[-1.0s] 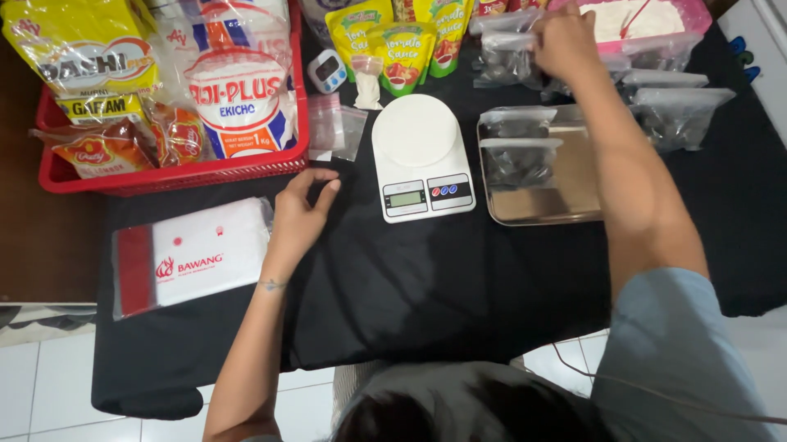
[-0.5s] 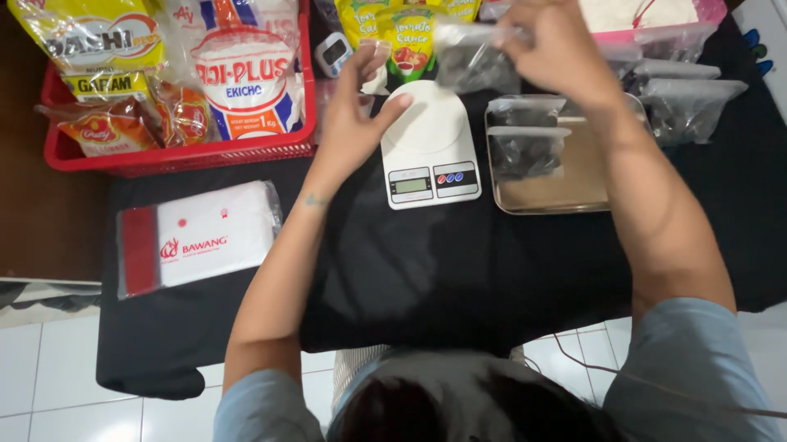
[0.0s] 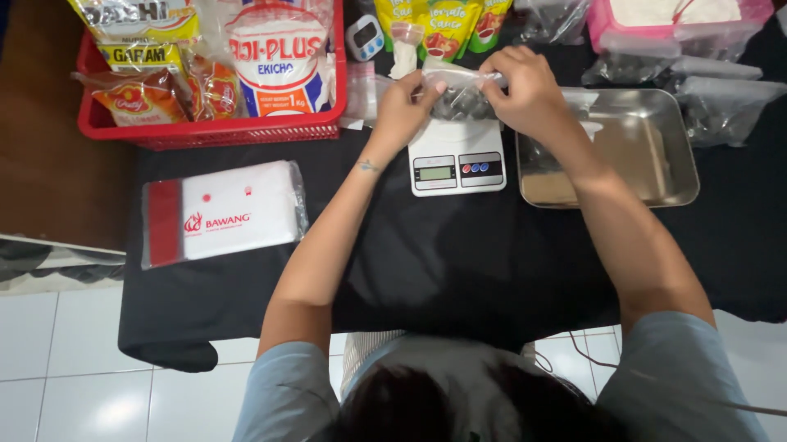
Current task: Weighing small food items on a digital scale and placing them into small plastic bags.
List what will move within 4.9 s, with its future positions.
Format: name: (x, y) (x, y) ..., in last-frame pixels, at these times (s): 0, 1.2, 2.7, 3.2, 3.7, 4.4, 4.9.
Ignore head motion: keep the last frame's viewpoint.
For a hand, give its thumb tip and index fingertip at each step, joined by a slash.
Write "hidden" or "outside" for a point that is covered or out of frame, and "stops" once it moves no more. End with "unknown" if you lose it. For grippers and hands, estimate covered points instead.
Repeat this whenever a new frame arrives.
clear plastic bag of dark round food pieces: (461, 97) (460, 86) (462, 68) (458, 64) (458, 64) (452, 89) (454, 91)
left hand: (444, 85)/(432, 97) (447, 91)/(436, 67) outside outside (428, 56)/(424, 70) (422, 58)/(409, 67) (420, 57)/(415, 60)
right hand: (485, 83)/(483, 79) (478, 84)/(486, 46) outside unknown

